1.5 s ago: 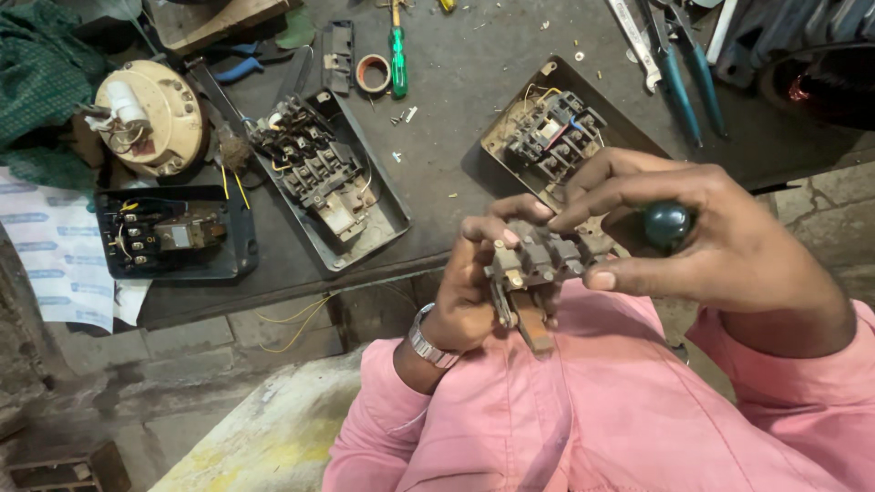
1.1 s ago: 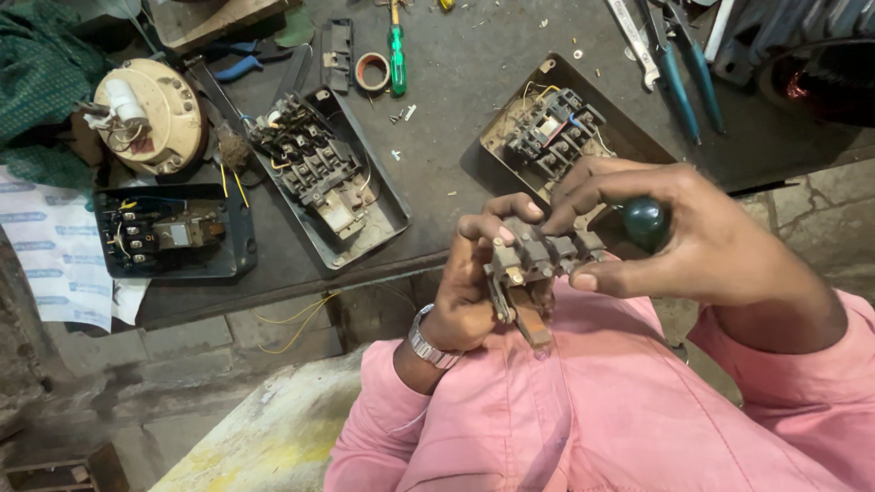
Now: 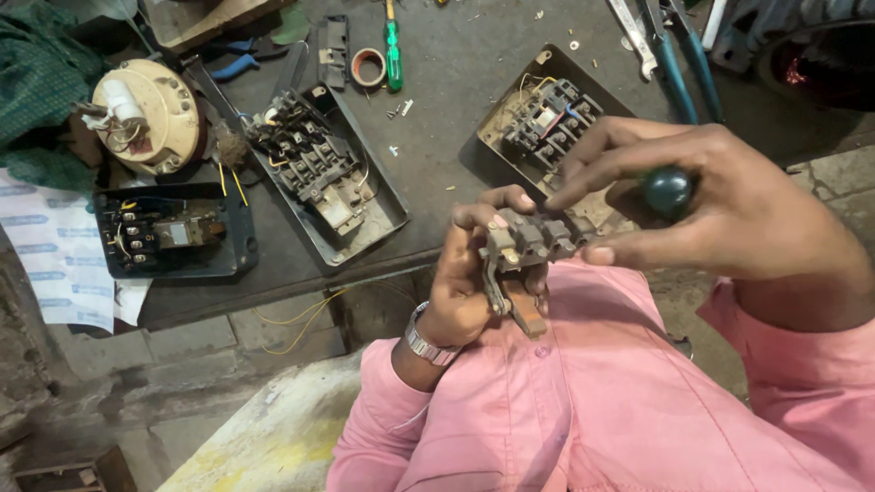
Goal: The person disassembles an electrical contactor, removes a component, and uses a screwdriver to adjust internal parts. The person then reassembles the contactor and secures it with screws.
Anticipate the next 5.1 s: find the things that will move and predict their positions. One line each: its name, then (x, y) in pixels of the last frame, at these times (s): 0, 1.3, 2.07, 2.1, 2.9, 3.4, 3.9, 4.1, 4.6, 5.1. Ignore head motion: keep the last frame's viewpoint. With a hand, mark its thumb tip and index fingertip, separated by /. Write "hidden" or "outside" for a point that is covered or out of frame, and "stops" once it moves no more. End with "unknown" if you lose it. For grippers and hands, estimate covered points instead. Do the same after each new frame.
grey contactor moving-contact assembly: (526, 260) (527, 273) (523, 266) (523, 265) (532, 274) (538, 274) (536, 280) (534, 272) (533, 281) (538, 284)
large green-handled screwdriver: (664, 191) (610, 197) (622, 190) (627, 185) (638, 192) (658, 191) (704, 235) (700, 221) (685, 210) (690, 213)
left hand: (531, 298)/(500, 232) (539, 287)/(527, 216) (514, 290)/(520, 213) (512, 291)/(519, 214) (527, 299)/(521, 223) (530, 302)/(517, 230) (517, 317)/(516, 229) (504, 325)/(515, 227) (538, 366)/(499, 217) (530, 353)/(506, 236)
right hand: (599, 266)/(566, 210) (581, 277)/(537, 231) (579, 273)/(537, 222) (581, 270)/(539, 220) (587, 282)/(550, 228) (609, 284)/(563, 227) (626, 299)/(617, 263) (625, 277)/(620, 243) (619, 263)/(612, 235) (620, 267)/(613, 238)

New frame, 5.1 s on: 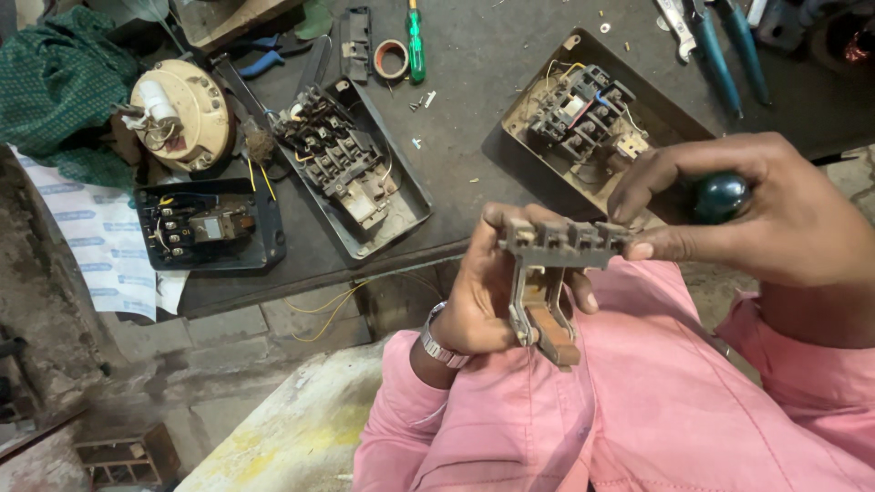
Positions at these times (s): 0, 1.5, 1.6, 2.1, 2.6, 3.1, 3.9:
grey contactor moving-contact assembly: (554, 271) (569, 310) (568, 311) (576, 313) (584, 308) (565, 290) (568, 293)
large green-handled screwdriver: (719, 195) (738, 235) (740, 235) (744, 232) (754, 231) (737, 268) (737, 223)
left hand: (545, 340)/(520, 221) (549, 325)/(548, 318) (550, 326)/(546, 322) (552, 334)/(553, 329) (561, 339)/(560, 332) (537, 310)/(540, 303) (523, 318)/(532, 254)
right hand: (643, 253)/(635, 223) (649, 280)/(638, 268) (649, 281)/(635, 269) (657, 276)/(644, 264) (670, 280)/(657, 268) (665, 327)/(646, 300) (657, 335)/(650, 315)

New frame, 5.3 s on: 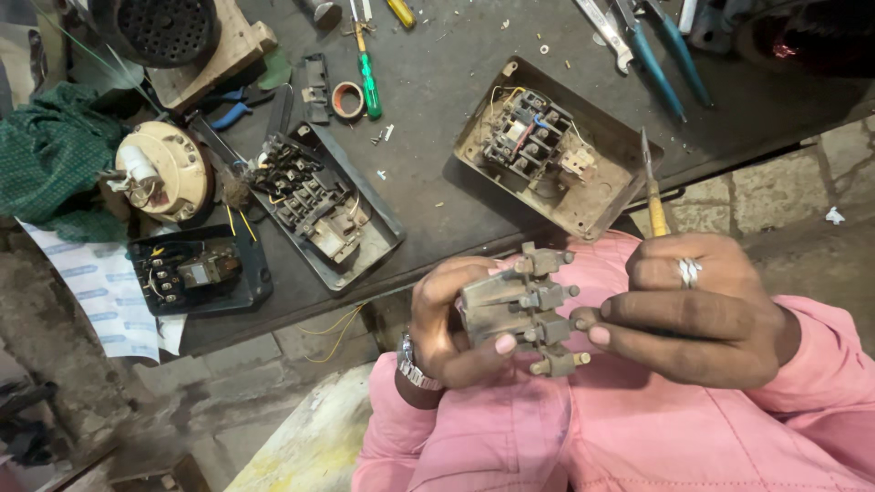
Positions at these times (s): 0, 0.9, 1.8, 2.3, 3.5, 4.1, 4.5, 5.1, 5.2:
grey contactor moving-contact assembly: (525, 309) (434, 38) (421, 74) stops
large green-handled screwdriver: (660, 230) (796, 223) (660, 140) (660, 146) (553, 147) (483, 161) (463, 166) (464, 175) (463, 175)
open metal box with contactor and red and blue wires: (554, 149) (554, 149) (532, 147) (516, 146) (508, 147) (496, 148) (498, 149) (446, 140) (446, 140)
left hand: (508, 338)/(483, 269) (427, 85)/(434, 9) (499, 133)/(505, 123) (445, 150)/(436, 142) (473, 173)/(462, 153) (483, 172)/(436, 144) (479, 170)/(436, 141) (482, 184)/(436, 127) (531, 218)/(494, 115)
right hand: (610, 336)/(602, 327) (733, 219)/(742, 184) (739, 172)/(737, 178) (761, 160)/(749, 170) (674, 117)/(644, 137) (520, 126)/(543, 145) (485, 128)/(513, 143) (481, 159)/(518, 177) (482, 163)/(515, 180)

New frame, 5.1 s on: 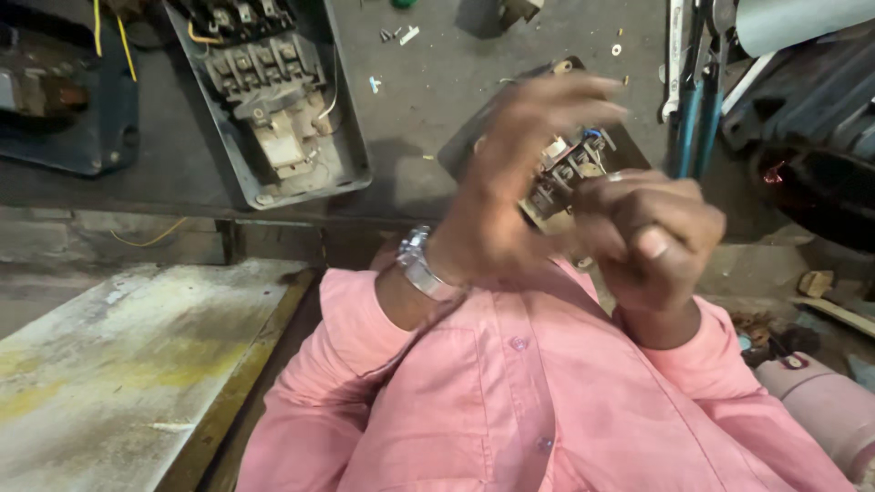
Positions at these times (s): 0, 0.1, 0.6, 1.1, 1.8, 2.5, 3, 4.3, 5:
large green-handled screwdriver: (581, 205) (581, 204) (579, 200) (576, 195) (584, 222) (579, 195) (612, 210) (619, 209) (632, 195)
left hand: (613, 240)/(596, 126) (665, 324)/(715, 187) (695, 254)/(682, 196) (529, 136)/(502, 80) (543, 154)/(522, 92) (545, 152)/(529, 104) (550, 161)/(525, 112) stops
right hand: (655, 222)/(634, 243) (644, 223)/(623, 242) (647, 204)/(607, 216) (661, 216)/(624, 232) (606, 259)/(613, 253) (619, 219)/(615, 202) (611, 227)/(665, 217) (635, 247)/(677, 205) (657, 210)/(691, 181)

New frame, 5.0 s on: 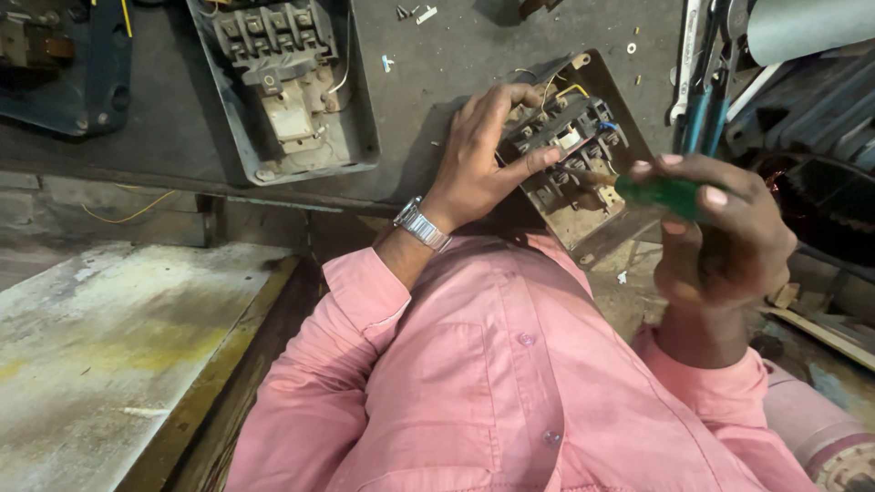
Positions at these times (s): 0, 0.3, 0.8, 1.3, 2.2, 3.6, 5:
large green-handled screwdriver: (645, 190) (637, 189) (586, 183) (613, 181) (637, 172) hidden (679, 201)
open metal box with contactor and red and blue wires: (578, 154) (577, 153) (570, 147) (573, 150) (576, 151) (593, 100) (604, 188)
left hand: (557, 154)/(532, 102) (558, 154)/(533, 100) (552, 148)/(528, 97) (550, 148)/(527, 101) (554, 151)/(532, 103) (746, 211)/(749, 178) (574, 164)/(555, 102)
right hand: (668, 207)/(707, 178) (692, 232)/(689, 188) (677, 208)/(642, 218) (786, 201)/(696, 220) (770, 190)/(711, 188) (644, 198)/(622, 200) (670, 222)/(727, 189)

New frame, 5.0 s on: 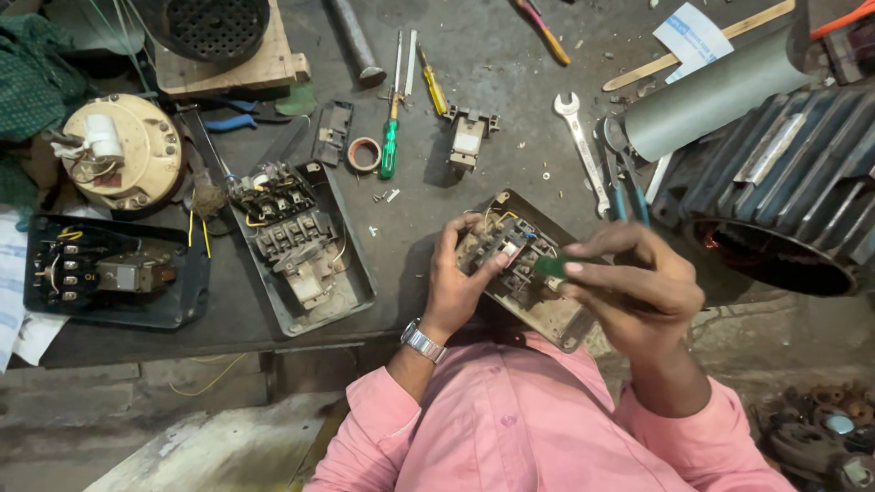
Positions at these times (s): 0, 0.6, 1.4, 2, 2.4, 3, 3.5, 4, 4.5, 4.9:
large green-handled screwdriver: (550, 268) (537, 263) (542, 263) (573, 243) (579, 247) (551, 245) (553, 235) (555, 226) (546, 244) (553, 247)
open metal box with contactor and red and blue wires: (528, 268) (521, 265) (522, 264) (521, 258) (520, 255) (520, 253) (517, 253) (516, 254) (519, 258) (520, 259)
right hand: (557, 282)/(568, 253) (571, 292)/(558, 268) (570, 285)/(562, 253) (574, 247)/(597, 225) (568, 249)/(591, 230) (607, 255)/(576, 262) (598, 218)/(580, 257) (601, 227)/(567, 219) (556, 261)/(562, 230) (574, 261)/(580, 232)

